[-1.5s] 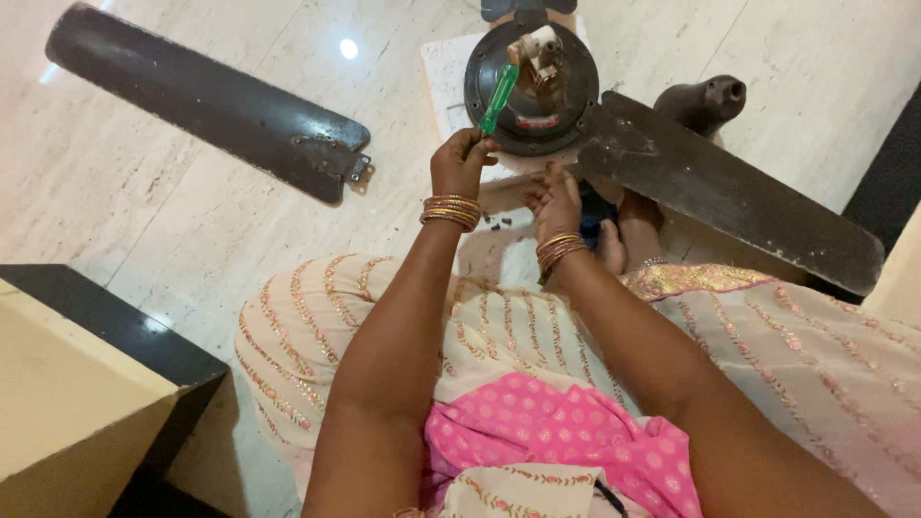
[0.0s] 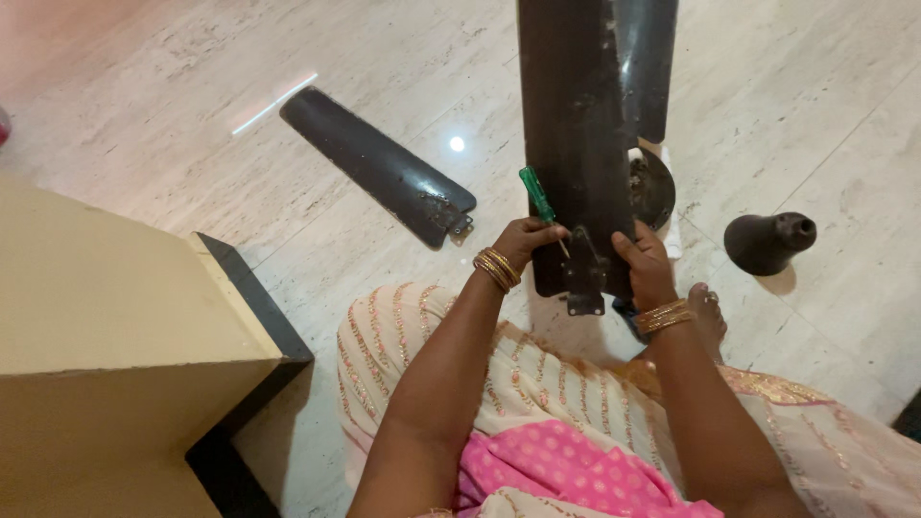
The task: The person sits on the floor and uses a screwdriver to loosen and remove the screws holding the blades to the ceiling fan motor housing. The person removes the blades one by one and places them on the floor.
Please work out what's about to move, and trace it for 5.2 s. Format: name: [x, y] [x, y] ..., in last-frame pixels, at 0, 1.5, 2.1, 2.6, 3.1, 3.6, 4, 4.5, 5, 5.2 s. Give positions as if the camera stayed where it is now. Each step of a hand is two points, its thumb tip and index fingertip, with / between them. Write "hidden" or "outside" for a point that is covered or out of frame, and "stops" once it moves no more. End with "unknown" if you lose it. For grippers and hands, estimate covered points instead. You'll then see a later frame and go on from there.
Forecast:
green-handled screwdriver: [541, 204] [720, 191] [682, 177] [655, 148] outside outside outside [719, 171] [679, 193] [670, 185]
dark fan blade: [573, 129] [425, 124] [334, 164] [344, 156] [326, 154] [334, 148] [324, 144] [332, 171] [359, 137] [359, 137]
left hand: [557, 227]/[562, 229] [445, 182]/[406, 161] [392, 194]/[368, 201] [414, 176]/[407, 185] [427, 156]/[430, 155] [445, 152]/[449, 152] [456, 149]/[460, 146] [485, 188]/[487, 186] [535, 243]/[525, 237] [545, 287]/[531, 282]
right hand: [616, 233]/[606, 218] [732, 174]/[735, 171] [698, 170]/[709, 162] [645, 164]/[653, 144] outside outside outside [704, 191]/[717, 178] [674, 199]/[683, 185] [662, 189]/[673, 180]

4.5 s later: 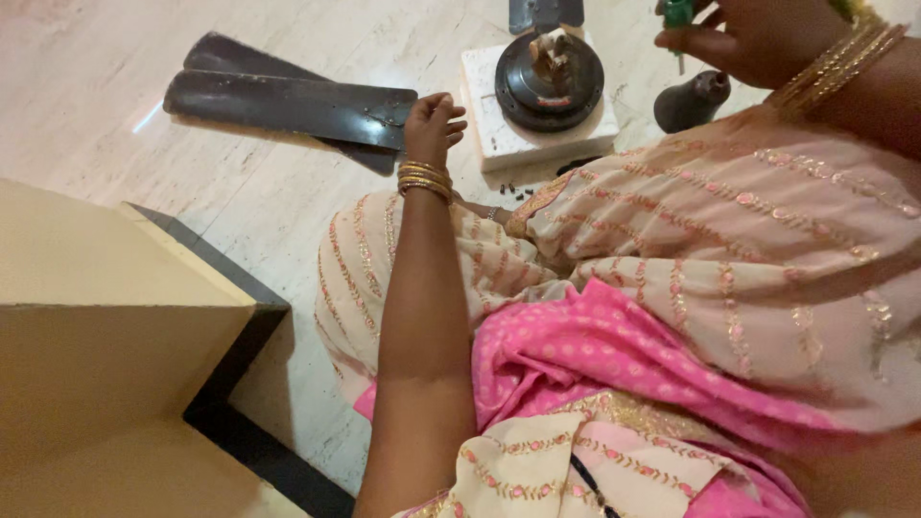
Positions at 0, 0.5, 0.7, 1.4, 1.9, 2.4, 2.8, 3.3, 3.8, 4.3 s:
green-handled screwdriver: [678, 17] [644, 69] [634, 65] [619, 94] [638, 71] [594, 84] [596, 87] [598, 84] [598, 86] [627, 57]
dark fan blade: [288, 107] [300, 70] stops
round black fan motor housing: [548, 78] [548, 78] [548, 78] [548, 78] [548, 78] [539, 56] [540, 72] [530, 78] [531, 87] [531, 100]
white foam block: [537, 104] [537, 104] [537, 104] [537, 104] [537, 104] [529, 82] [531, 95] [522, 91] [523, 97] [522, 104]
left hand: [449, 99]/[451, 98] [509, 154]/[498, 150] [526, 197]/[512, 197] [522, 212]/[524, 205] [487, 136]/[484, 143] [478, 108]/[450, 83] [476, 102]/[450, 70] [470, 100]/[444, 62] [474, 108]/[448, 68] [483, 175]/[471, 170]
right hand: [665, 43]/[676, 28] [640, 76]/[647, 59] [627, 70]/[637, 58] [613, 103]/[612, 94] [628, 79]/[625, 73] [594, 96]/[586, 63] [593, 101]/[584, 60] [597, 98]/[583, 61] [592, 99]/[580, 64] [601, 63]/[616, 61]

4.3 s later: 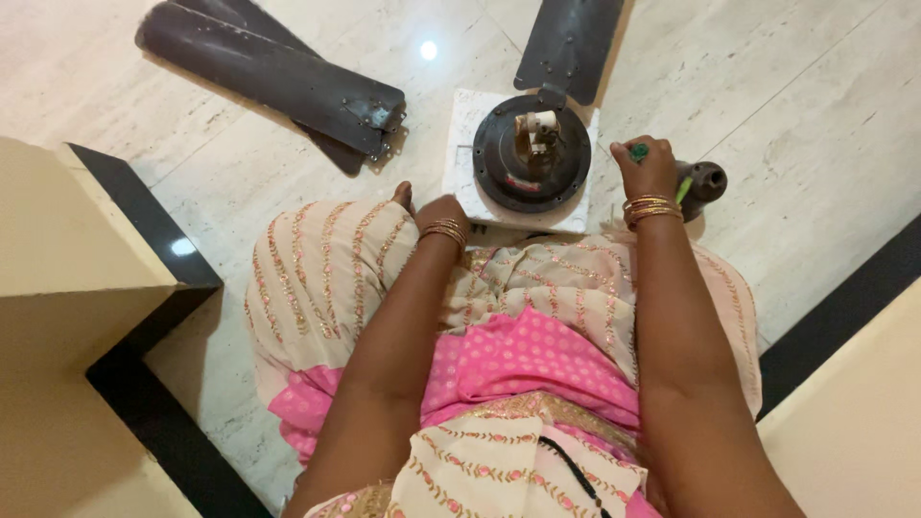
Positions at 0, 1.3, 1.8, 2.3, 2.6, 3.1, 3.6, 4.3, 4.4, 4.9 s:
green-handled screwdriver: [638, 152] [620, 133] [609, 104] [593, 94] [597, 92] [597, 85] stops
left hand: [459, 224]/[450, 212] [522, 243]/[506, 230] [508, 204]/[494, 144] stops
right hand: [610, 150]/[625, 151] [615, 139]/[637, 113] [604, 113]/[630, 77] [592, 99]/[611, 62] [591, 98]/[613, 60] [582, 88]/[607, 58] [572, 83]/[585, 57] [587, 74]/[605, 35] [595, 73]/[614, 32] [593, 72]/[606, 45]

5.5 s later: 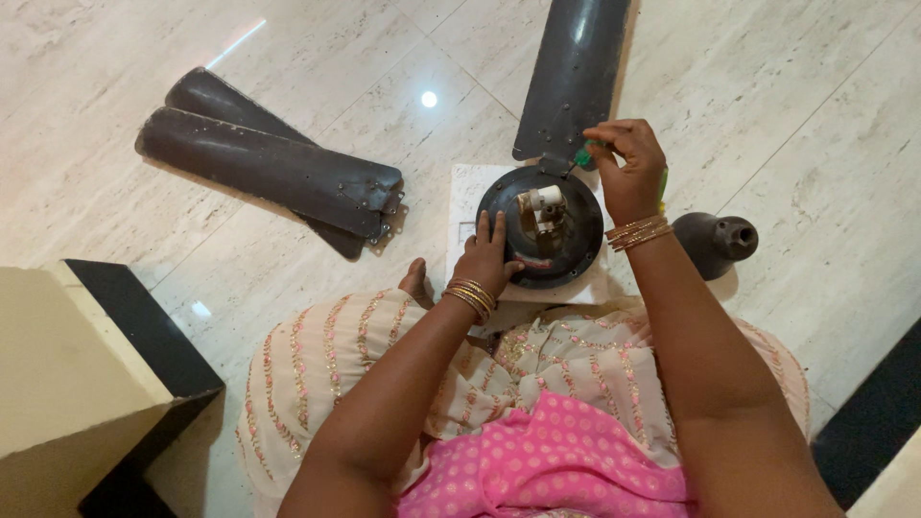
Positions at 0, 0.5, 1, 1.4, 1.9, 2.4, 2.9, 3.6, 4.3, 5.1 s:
green-handled screwdriver: [584, 155] [588, 152] [590, 153] [587, 155] [585, 157] [592, 155] [590, 152] [591, 150] [592, 149] [606, 149]
right hand: [585, 147]/[589, 129] [588, 144]/[594, 126] [593, 143]/[599, 126] [611, 148]/[592, 131] [587, 145]/[589, 115] [592, 142]/[600, 117] [586, 143]/[596, 121] [581, 147]/[600, 112] [588, 146]/[599, 107] [605, 143]/[609, 120]

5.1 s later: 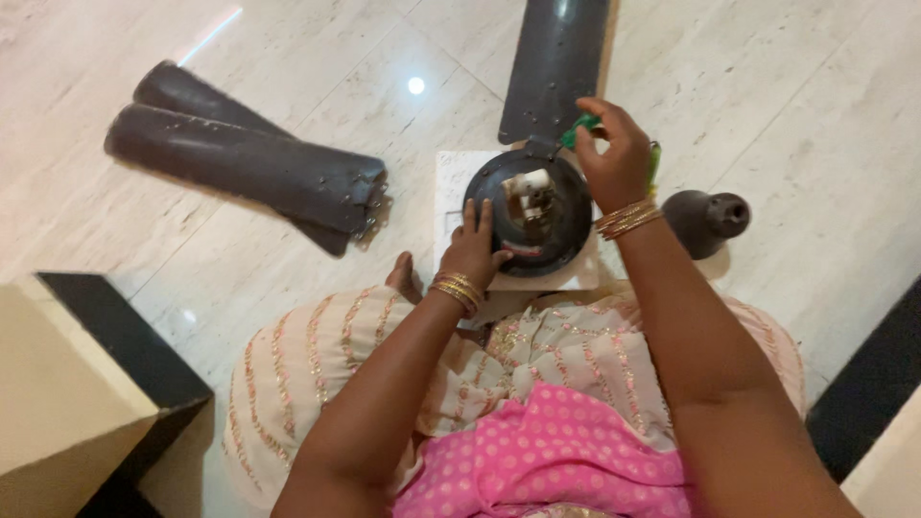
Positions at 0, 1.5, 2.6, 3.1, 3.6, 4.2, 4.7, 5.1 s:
right hand: [578, 125]/[580, 101] [565, 132]/[562, 112] [578, 131]/[583, 110] [575, 129]/[580, 109] [570, 130]/[575, 112] [576, 129]/[584, 103] [570, 130]/[577, 106] [567, 131]/[578, 108]

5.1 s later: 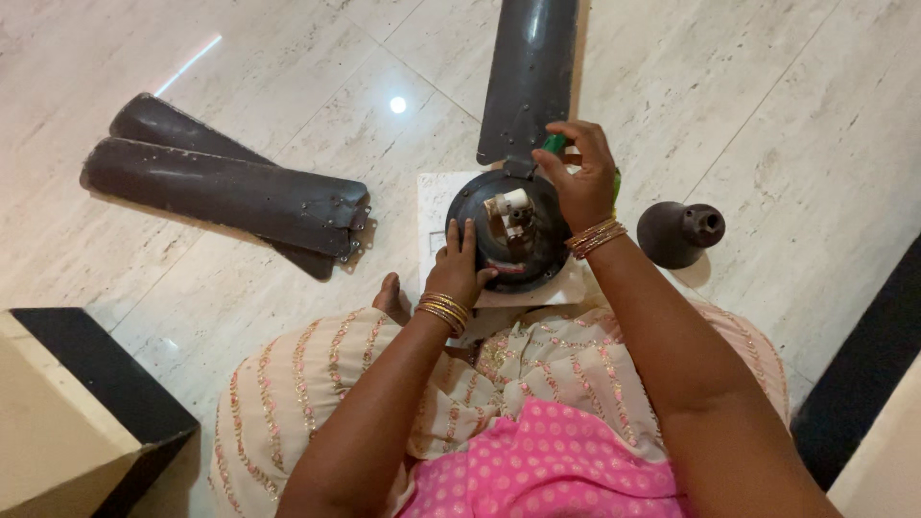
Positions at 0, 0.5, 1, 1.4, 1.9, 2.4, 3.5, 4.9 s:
green-handled screwdriver: [551, 148] [550, 148] [540, 152] [554, 150] [560, 160] [540, 167] [544, 163] [546, 151]
left hand: [495, 275]/[467, 219] [495, 275]/[467, 219] [495, 275]/[467, 218] [496, 276]/[467, 218] [494, 275]/[466, 218] [493, 274]/[464, 216] [478, 257]/[454, 216] [493, 242]/[491, 252]
right hand: [542, 150]/[552, 128] [537, 152]/[546, 126] [543, 151]/[540, 123] [555, 150]/[564, 108] [539, 157]/[554, 152] [522, 175]/[529, 168] [527, 170]/[530, 163] [547, 149]/[556, 129]

